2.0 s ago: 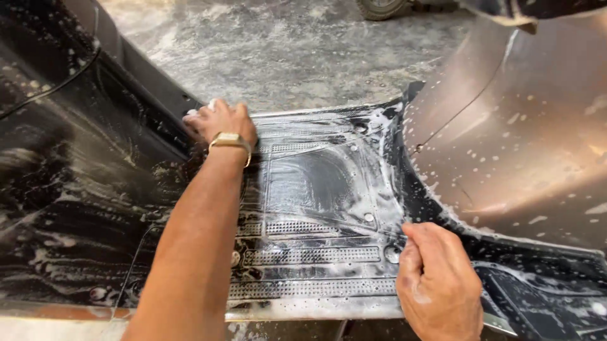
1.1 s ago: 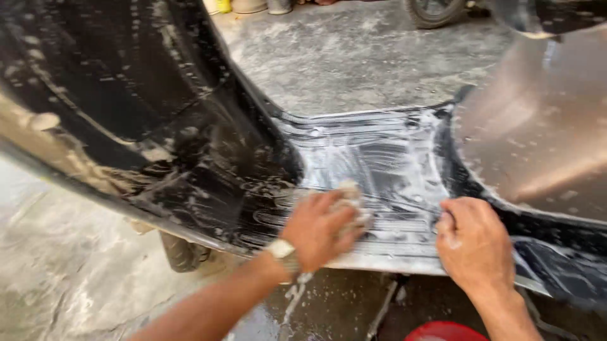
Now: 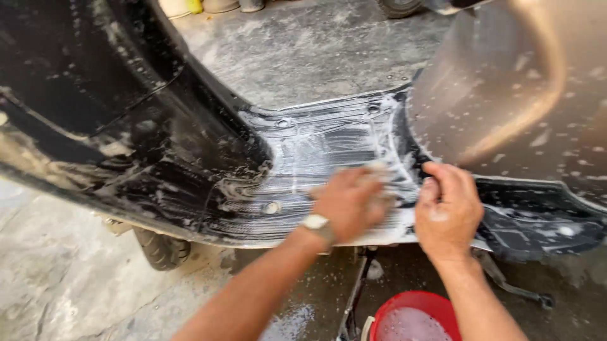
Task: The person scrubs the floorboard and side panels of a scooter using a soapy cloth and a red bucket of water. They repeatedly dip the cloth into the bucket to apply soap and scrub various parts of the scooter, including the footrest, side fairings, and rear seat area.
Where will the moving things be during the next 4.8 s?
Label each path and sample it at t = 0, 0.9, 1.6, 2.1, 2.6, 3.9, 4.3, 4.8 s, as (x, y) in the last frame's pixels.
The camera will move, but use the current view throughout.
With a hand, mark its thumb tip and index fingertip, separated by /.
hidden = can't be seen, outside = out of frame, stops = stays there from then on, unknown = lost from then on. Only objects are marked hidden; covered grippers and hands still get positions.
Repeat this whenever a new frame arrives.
beige soapy cloth: (372, 185) (292, 188) (197, 191) (391, 203) (398, 186) (327, 247) (362, 245) (414, 241)
left hand: (386, 205)/(383, 188) (337, 193)/(330, 183) (247, 221)/(240, 210) (399, 153)/(401, 142) (338, 169)/(338, 162) (303, 196)/(304, 189) (226, 196)/(228, 183) (327, 217)/(330, 203)
right hand: (434, 178)/(427, 168) (407, 186)/(404, 171) (408, 192)/(398, 177) (407, 187)/(410, 152) (385, 207)/(394, 193) (367, 245)/(347, 229) (254, 242)/(234, 235) (444, 231)/(448, 237)

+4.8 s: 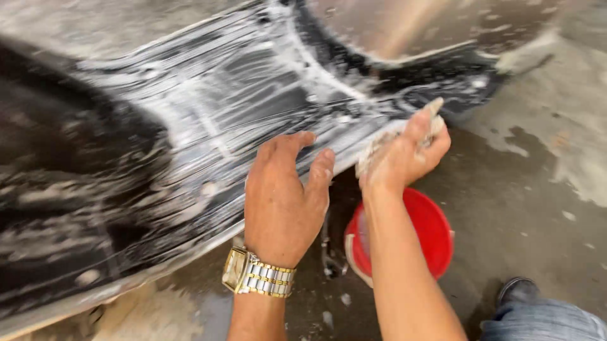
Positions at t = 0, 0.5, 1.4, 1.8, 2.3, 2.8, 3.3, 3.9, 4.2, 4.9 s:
beige soapy cloth: (398, 140) (506, 81) (521, 77) (496, 96) (495, 90) (484, 94) (553, 60) (549, 43) (606, 17) (581, 27)
left hand: (325, 156)/(312, 139) (439, 124)/(428, 107) (502, 100)/(477, 75) (473, 85)/(460, 77) (463, 83)/(449, 82) (474, 86)/(470, 77) (487, 84)/(479, 76) (492, 81)/(487, 77) (473, 88)/(471, 79) (601, 55)/(587, 41)
right hand: (430, 115)/(427, 121) (504, 70)/(515, 71) (541, 71)/(542, 68) (520, 68)/(491, 67) (519, 72)/(488, 81) (510, 80)/(471, 75) (603, 39)/(563, 26) (518, 53)/(532, 42) (597, 14)/(575, 21) (566, 32)/(572, 20)

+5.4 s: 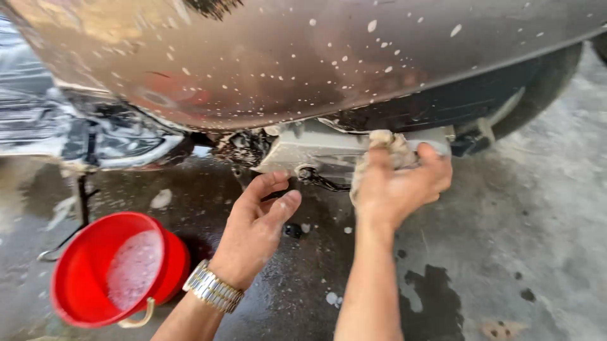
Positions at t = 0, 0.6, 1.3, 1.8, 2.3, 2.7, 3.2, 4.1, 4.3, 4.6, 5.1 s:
beige soapy cloth: (387, 156) (424, 168) (431, 149) (460, 157) (400, 201) (395, 198) outside hidden hidden hidden hidden
left hand: (296, 197)/(289, 175) (305, 179)/(315, 176) (279, 176)/(288, 172) (275, 189)/(282, 185) (317, 183)/(307, 185) (308, 178)/(300, 172) (296, 171)/(298, 158) unknown
right hand: (380, 156)/(415, 154) (437, 150)/(449, 142) (395, 148)/(436, 139) (486, 139)/(493, 144) (426, 196)/(409, 187) (408, 195)/(410, 192) outside unknown

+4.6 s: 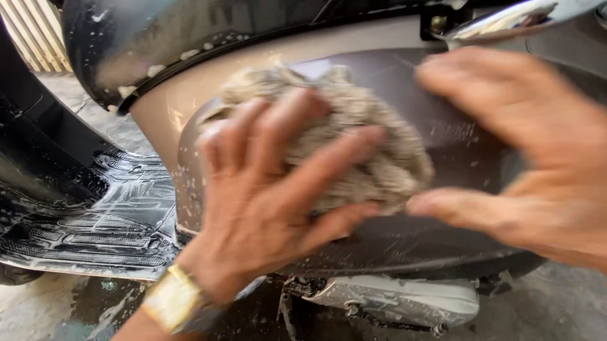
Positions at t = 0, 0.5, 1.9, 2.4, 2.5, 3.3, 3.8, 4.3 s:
beige soapy cloth: (327, 137) (239, 82) (128, 141) (22, 48) (25, 37) outside outside outside
left hand: (374, 215)/(362, 128) (294, 103)/(243, 57) (120, 136)/(106, 139) outside/(4, 47) (42, 30)/(34, 21) (261, 30)/outside outside (381, 21)/outside
right hand: (423, 206)/(429, 75) outside/(562, 30) unknown

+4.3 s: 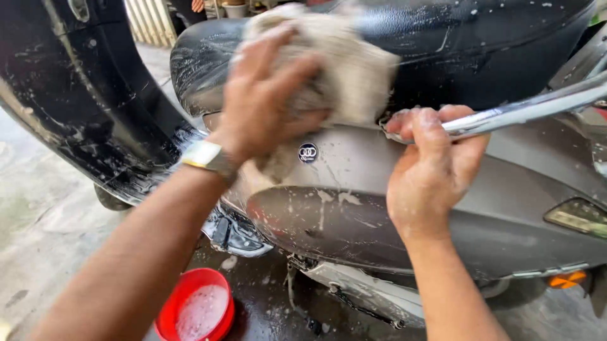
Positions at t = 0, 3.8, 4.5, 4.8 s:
beige soapy cloth: (322, 76) (235, 204) (355, 125) (360, 147)
left hand: (334, 109)/(328, 56) (235, 205)/(226, 196) (379, 195)/(371, 151) (379, 201)/(374, 187)
right hand: (425, 119)/(440, 119) (463, 130)/(450, 119) (367, 166)/(433, 119) (329, 249)/(434, 156)

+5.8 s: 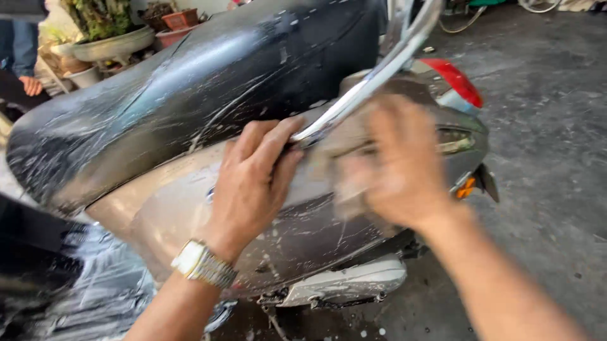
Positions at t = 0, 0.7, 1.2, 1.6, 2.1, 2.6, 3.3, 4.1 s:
beige soapy cloth: (365, 152) (429, 122) (396, 143) (451, 117) (448, 166) (468, 160) (443, 157) (442, 130)
left hand: (299, 153)/(301, 119) (324, 144)/(311, 138) (325, 146)/(309, 141) (323, 144)/(308, 139) (323, 146)/(309, 133) (324, 143)/(306, 130) (325, 142)/(311, 134) (322, 142)/(310, 134)
right hand: (344, 155)/(352, 105) (420, 117)/(424, 98) (399, 89)/(401, 76) (458, 111)/(464, 92) (473, 154)/(487, 140) (472, 164)/(501, 150) (451, 153)/(468, 142) (451, 132)/(455, 126)

